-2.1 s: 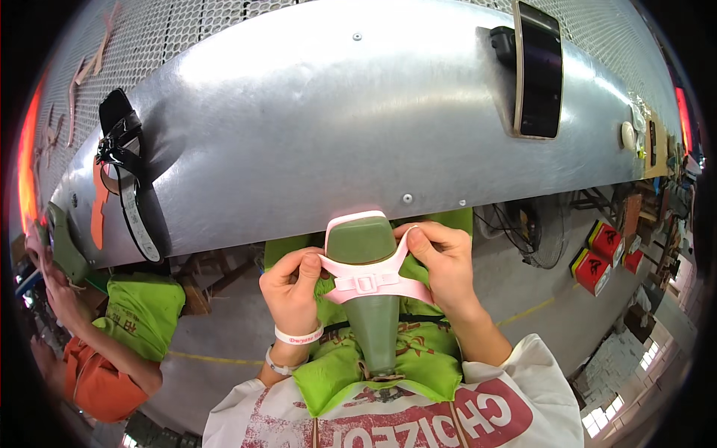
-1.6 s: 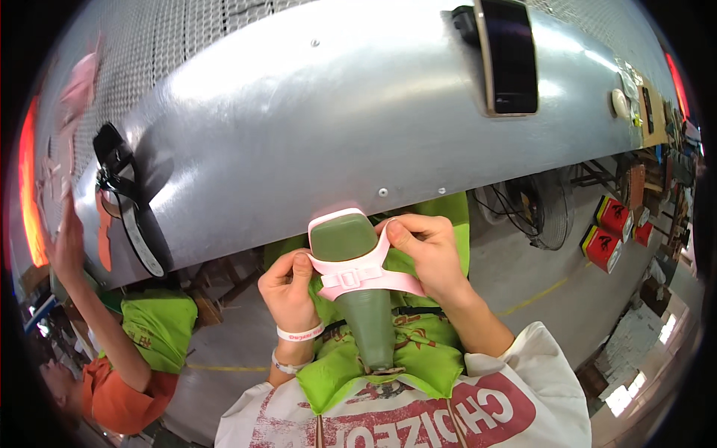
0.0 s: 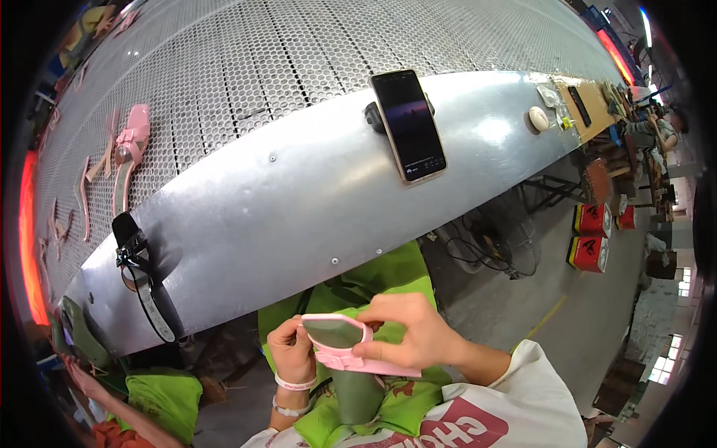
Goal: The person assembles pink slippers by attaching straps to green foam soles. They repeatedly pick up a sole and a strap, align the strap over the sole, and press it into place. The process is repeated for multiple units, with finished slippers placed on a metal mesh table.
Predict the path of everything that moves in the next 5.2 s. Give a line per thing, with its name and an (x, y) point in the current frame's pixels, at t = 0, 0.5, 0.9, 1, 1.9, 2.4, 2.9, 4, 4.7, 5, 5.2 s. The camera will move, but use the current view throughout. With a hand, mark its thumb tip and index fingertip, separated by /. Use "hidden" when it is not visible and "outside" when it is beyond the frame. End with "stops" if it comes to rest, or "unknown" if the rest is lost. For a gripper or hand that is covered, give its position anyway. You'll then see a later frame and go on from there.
green shoe last: (350, 370) (335, 380) (320, 391) (313, 400) (307, 391) (309, 390) (317, 390) (322, 365) (334, 368) (351, 379) (351, 382)
pink slipper sole: (333, 319) (328, 335) (319, 348) (308, 372) (302, 357) (306, 356) (317, 356) (302, 328) (321, 333) (333, 343) (339, 346)
pink buckle strap: (353, 360) (333, 368) (322, 378) (315, 391) (309, 373) (317, 369) (330, 367) (312, 352) (313, 350) (318, 354) (326, 362)
left hand: (305, 324)/(314, 329) (305, 351)/(305, 349) (305, 359)/(304, 363) (310, 370)/(305, 380) (284, 389)/(289, 370) (295, 383)/(301, 381) (306, 372)/(315, 373) (348, 382)/(334, 333) (333, 378)/(342, 338) (343, 375)/(356, 333) (356, 371)/(369, 334)
right hand: (358, 354)/(360, 325) (332, 334)/(345, 319) (317, 355)/(338, 344) (306, 374)/(326, 358) (310, 357)/(302, 340) (315, 351)/(308, 337) (338, 349)/(321, 337) (344, 347)/(347, 318) (356, 344)/(360, 340) (352, 350)/(346, 329) (364, 365)/(342, 348)

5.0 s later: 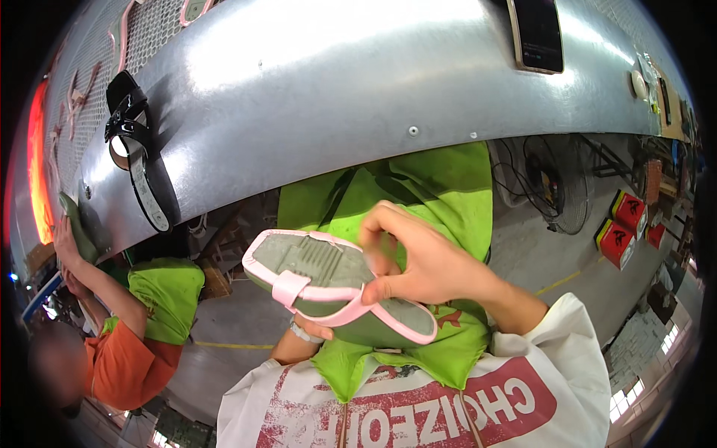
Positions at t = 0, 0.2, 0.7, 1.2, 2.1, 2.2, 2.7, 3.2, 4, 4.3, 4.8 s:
green shoe last: (353, 319) (352, 326) hidden hidden (482, 272) (482, 278) (417, 230) (297, 28) (227, 45) stops
pink slipper sole: (334, 276) (342, 281) (340, 270) (345, 277) (566, 170) (558, 148) hidden hidden hidden hidden hidden
pink buckle strap: (308, 293) (317, 306) (310, 287) (320, 299) (539, 237) (529, 217) hidden hidden hidden hidden hidden
left hand: (342, 317)/(371, 257) (361, 311)/(388, 258) (350, 306)/(310, 237) (364, 333)/(319, 243) (572, 321)/(550, 221) (562, 325)/(534, 223) (482, 303)/(431, 223) (335, 82)/(232, 21) outside outside unknown
right hand: (360, 286)/(358, 253) (371, 318)/(347, 281) (372, 319)/(363, 258) (392, 263)/(381, 251) (568, 314)/(580, 260) (581, 307)/(587, 255) unknown

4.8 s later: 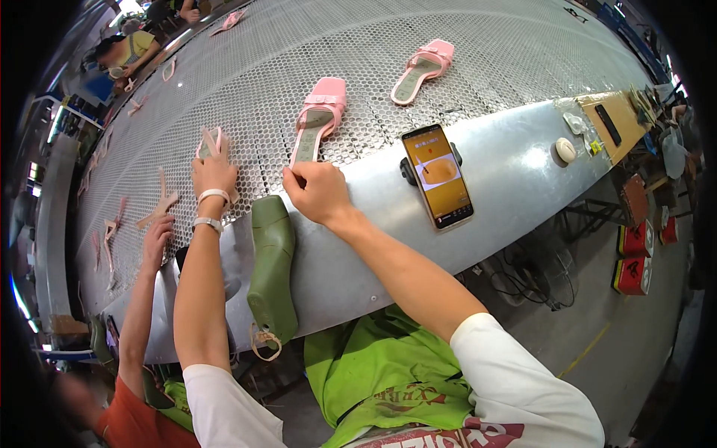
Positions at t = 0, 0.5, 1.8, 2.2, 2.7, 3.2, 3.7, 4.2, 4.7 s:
green shoe last: (272, 271) (272, 271) (260, 263) (259, 262) (252, 265) (290, 319) (337, 360) (337, 372) (333, 374)
pink slipper sole: (217, 157) (191, 164) (333, 323) (333, 324) (325, 318) (311, 308) (316, 313) (313, 327) (310, 327)
pink buckle strap: (211, 143) (158, 176) (225, 305) (222, 306) (214, 310) (231, 381) (275, 374) (278, 364) (274, 373)
left hand: (230, 165)/(223, 147) (194, 177)/(190, 179) (268, 305)/(249, 288) (266, 305)/(247, 292) (256, 304)/(241, 291) (284, 378)/(260, 349) (309, 375)/(302, 366) (311, 364)/(302, 357) (304, 365)/(301, 352)
right hand: (286, 172)/(296, 187) (275, 178)/(288, 189) (361, 304)/(326, 311) (350, 312)/(327, 310) (335, 328)/(321, 303) (322, 317)/(307, 288) (336, 360)/(320, 350) (334, 367)/(321, 366) (332, 367)/(317, 371)

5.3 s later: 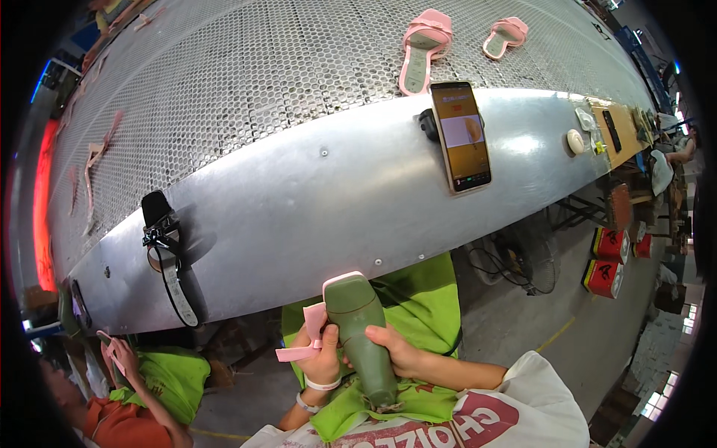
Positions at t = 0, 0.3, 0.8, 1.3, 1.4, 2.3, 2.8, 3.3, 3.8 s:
green shoe last: (362, 336) (358, 336) (355, 337) (350, 339) (351, 337) (310, 339) stops
pink slipper sole: (342, 278) (340, 277) (334, 279) (328, 283) (330, 278) (287, 285) stops
pink buckle strap: (310, 342) (306, 340) (303, 340) (298, 343) (299, 340) (275, 345) (328, 348) (323, 357) (315, 356)
left hand: (331, 325)/(324, 310) (329, 326)/(325, 311) (326, 327)/(320, 309) (320, 330)/(311, 314) (319, 330)/(312, 315) (325, 358)/(327, 331) (300, 356)/(296, 346) (298, 361)/(288, 355) (287, 353)/(284, 352)
right hand: (368, 327)/(343, 331) (364, 328)/(341, 328) (360, 329)/(335, 328) (354, 330)/(331, 330) (355, 329)/(330, 326) (315, 359)/(318, 350) (351, 329)/(354, 320) (338, 326)/(338, 325) (333, 321)/(331, 322)

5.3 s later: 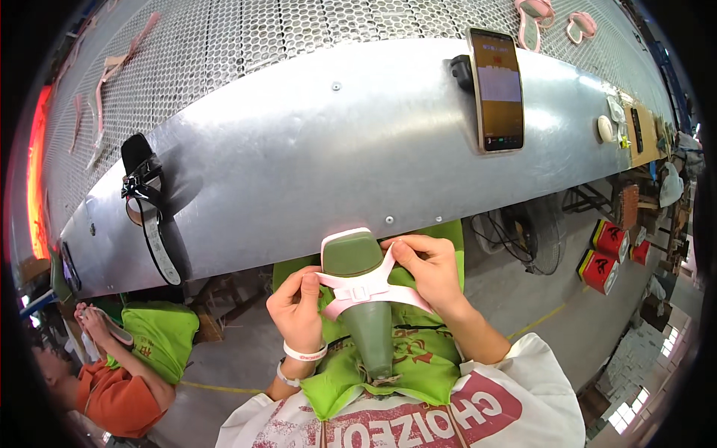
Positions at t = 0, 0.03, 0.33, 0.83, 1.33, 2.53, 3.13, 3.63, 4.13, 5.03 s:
green shoe last: (363, 305) (362, 305) (352, 310) (342, 302) (320, 363) (317, 355) (306, 370) (291, 377) (304, 367) (323, 368)
pink slipper sole: (345, 233) (344, 233) (332, 238) (324, 227) (299, 315) (293, 304) (289, 329) (269, 345) (278, 332) (310, 334)
pink buckle strap: (362, 290) (361, 291) (351, 296) (338, 283) (313, 353) (328, 342) (323, 353) (312, 360) (318, 348) (347, 343)
left hand: (311, 273)/(319, 272) (310, 272)/(318, 272) (302, 274)/(311, 275) (289, 261)/(301, 267) (260, 301)/(277, 305) (289, 305)/(301, 306) (294, 327)/(295, 322) (299, 335)/(303, 337) (291, 366)/(294, 327) (319, 347)/(325, 348)
right hand: (392, 247)/(384, 245) (390, 247)/(382, 246) (381, 249)/(372, 251) (368, 240)/(356, 243) (334, 315)/(335, 313) (344, 333)/(343, 304) (318, 321)/(352, 310) (301, 341)/(316, 321) (319, 333)/(304, 307) (367, 328)/(343, 309)

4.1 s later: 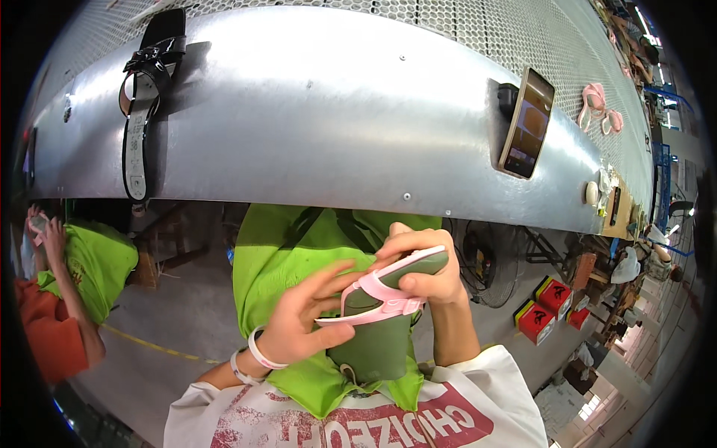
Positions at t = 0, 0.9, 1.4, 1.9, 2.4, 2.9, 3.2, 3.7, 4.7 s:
green shoe last: (381, 325) (387, 330) (404, 316) (330, 299) (318, 298) (337, 332) hidden hidden (530, 239)
pink slipper sole: (387, 272) (393, 284) (414, 268) (312, 252) (312, 250) (331, 283) (358, 264) (353, 271) (536, 189)
pink buckle strap: (392, 304) (415, 303) (422, 296) (332, 291) (300, 279) (305, 299) (332, 275) (327, 284) (530, 198)
left hand: (353, 325)/(354, 277) (365, 307)/(362, 311) (367, 302)/(368, 284) (352, 336)/(342, 265) (317, 313)/(335, 268) (305, 326)/(343, 257) (337, 315)/(331, 235) (355, 320)/(331, 241) (542, 268)/(520, 206)
right hand: (398, 286)/(378, 254) (454, 285)/(430, 263) (446, 283)/(433, 252) (341, 283)/(372, 225) (366, 294)/(369, 297) (365, 316)/(334, 278) (370, 310)/(376, 266) (374, 310)/(374, 272) (545, 259)/(543, 243)

